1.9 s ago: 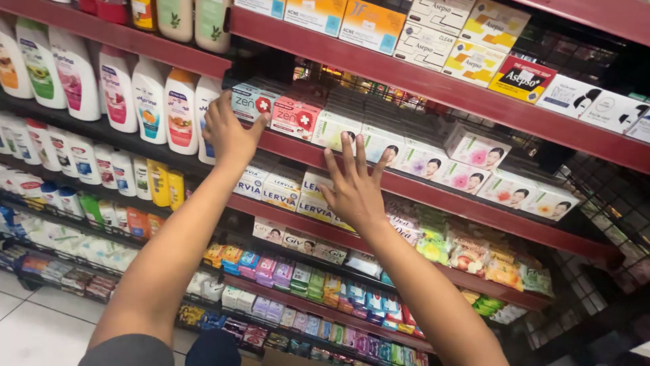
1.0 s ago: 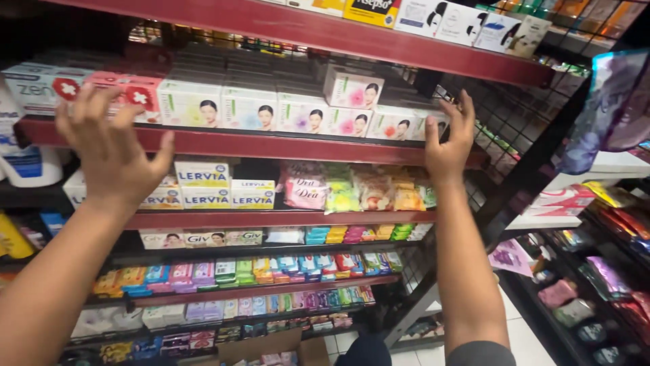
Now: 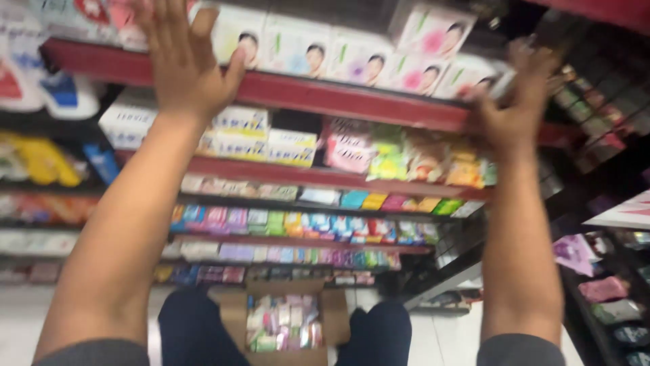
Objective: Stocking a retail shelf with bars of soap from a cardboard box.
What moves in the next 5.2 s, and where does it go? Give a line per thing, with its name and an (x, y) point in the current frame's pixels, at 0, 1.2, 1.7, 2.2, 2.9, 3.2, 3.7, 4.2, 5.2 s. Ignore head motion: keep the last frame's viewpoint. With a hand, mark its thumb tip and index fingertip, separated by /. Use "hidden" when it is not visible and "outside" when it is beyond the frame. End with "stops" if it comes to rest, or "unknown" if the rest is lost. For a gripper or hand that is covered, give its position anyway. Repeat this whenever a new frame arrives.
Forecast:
dark red Bintang carton: hidden hidden hidden hidden hidden hidden (306, 339) (314, 354) (325, 365)
left hand: (236, 56)/(208, 11) (280, 363)/(274, 355) outside/(278, 365) outside outside outside outside outside outside
right hand: (472, 90)/(525, 47) (338, 338)/(339, 337) (340, 346)/(343, 346) outside/(358, 364) (346, 356)/(348, 351) (349, 356)/(347, 352) (360, 285)/(364, 277) (355, 291)/(359, 286) (359, 321)/(363, 318)

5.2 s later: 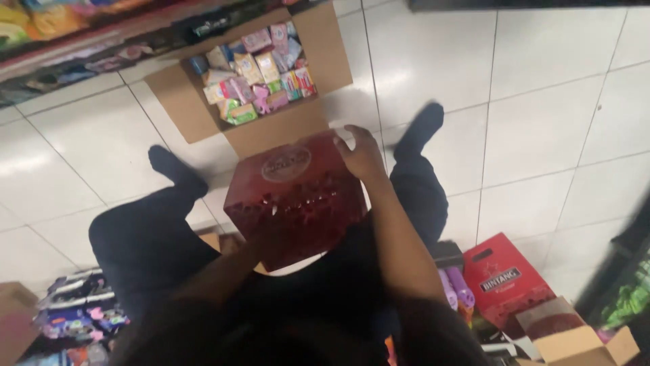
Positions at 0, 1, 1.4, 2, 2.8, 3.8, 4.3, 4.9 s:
dark red Bintang carton: (295, 198) (283, 210) (281, 198) (322, 179) (316, 179) stops
green Nuvo soap bar: (604, 86) (604, 86) (604, 86) (604, 86) (604, 86) outside outside outside
left hand: (287, 236)/(295, 220) (301, 227)/(299, 193) (298, 244)/(300, 219) (329, 229)/(330, 223) (281, 214)/(280, 168) (204, 168)/(195, 135) (206, 125)/(195, 96) (218, 117)/(209, 92)
right hand: (337, 137)/(347, 124) (330, 139)/(344, 117) (311, 146)/(326, 114) (313, 144)/(320, 117) (482, 68)/(470, 77) outside outside outside

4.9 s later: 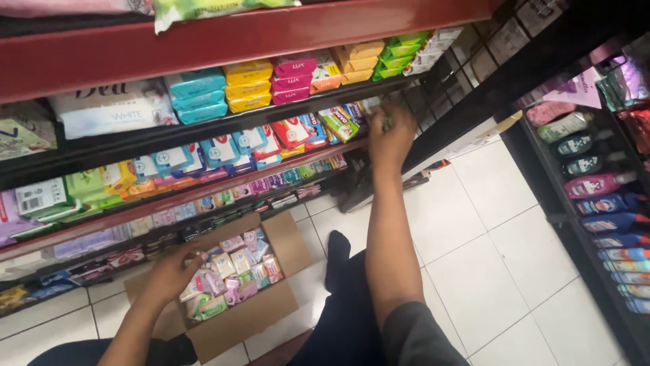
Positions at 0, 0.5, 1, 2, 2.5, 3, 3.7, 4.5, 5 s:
right hand: (378, 110)/(384, 106) (374, 116)/(390, 113) (388, 115)/(395, 106) (383, 128)/(384, 101) (384, 109)/(387, 101) (385, 109)/(390, 110) (377, 112)/(380, 105) (389, 114)/(390, 106) (391, 120)/(390, 106)

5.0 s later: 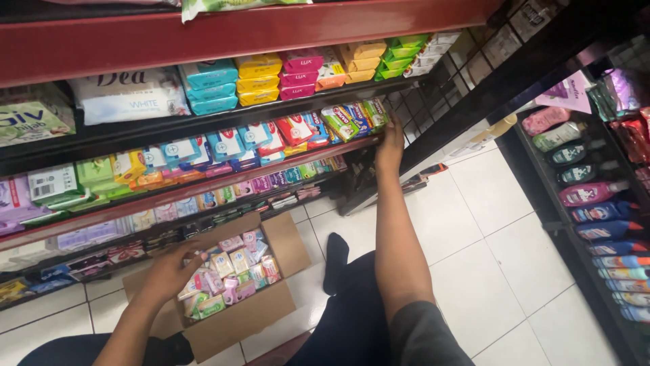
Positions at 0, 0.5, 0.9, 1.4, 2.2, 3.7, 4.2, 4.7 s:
green Nuvo soap bar: (340, 122) (340, 122) (340, 122) (340, 122) (340, 122) (380, 109) stops
right hand: (391, 123)/(390, 111) (392, 120)/(395, 109) (375, 139)/(397, 108) (370, 135)/(396, 111) (371, 135)/(399, 104) (374, 118)/(402, 103) (374, 119)/(404, 102) (340, 144)/(336, 127)

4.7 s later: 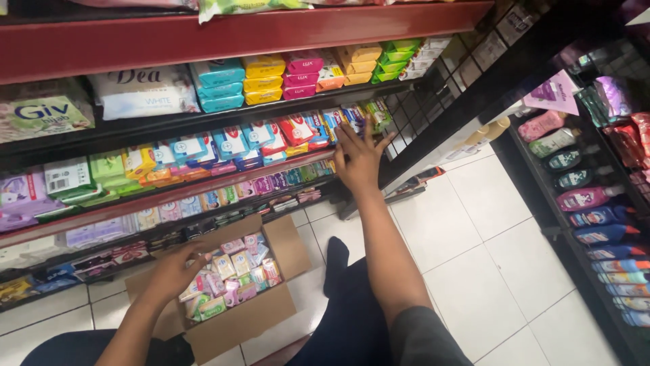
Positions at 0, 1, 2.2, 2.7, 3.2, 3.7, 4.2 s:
blue Nuvo soap bar: (333, 123) (330, 120) (345, 124) (348, 120) stops
right hand: (339, 145)/(335, 129) (310, 146)/(313, 134) (350, 138)/(353, 121) (347, 152)/(338, 124) (344, 153)/(337, 123) (333, 150)/(321, 123) (325, 151)/(319, 119)

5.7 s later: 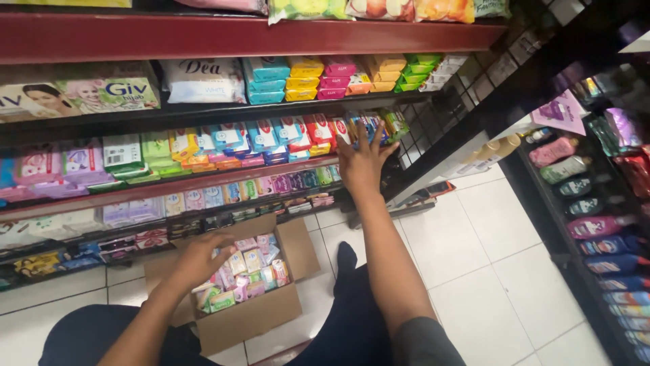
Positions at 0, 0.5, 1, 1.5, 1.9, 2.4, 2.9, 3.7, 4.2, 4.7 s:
left hand: (232, 250)/(230, 238) (331, 173)/(329, 161) (325, 148)/(325, 127) (330, 149)/(324, 130) (348, 149)/(342, 121) (347, 148)/(342, 115) (313, 162)/(315, 117) (354, 148)/(349, 126) (354, 144)/(346, 130) (317, 160)/(313, 124)
right hand: (340, 152)/(338, 140) (343, 174)/(352, 151) (340, 177)/(348, 149) (342, 176)/(349, 148) (349, 173)/(361, 146) (351, 172)/(365, 146) (350, 172)/(363, 146) (349, 173)/(362, 147) (349, 174)/(360, 148) (344, 174)/(343, 164)

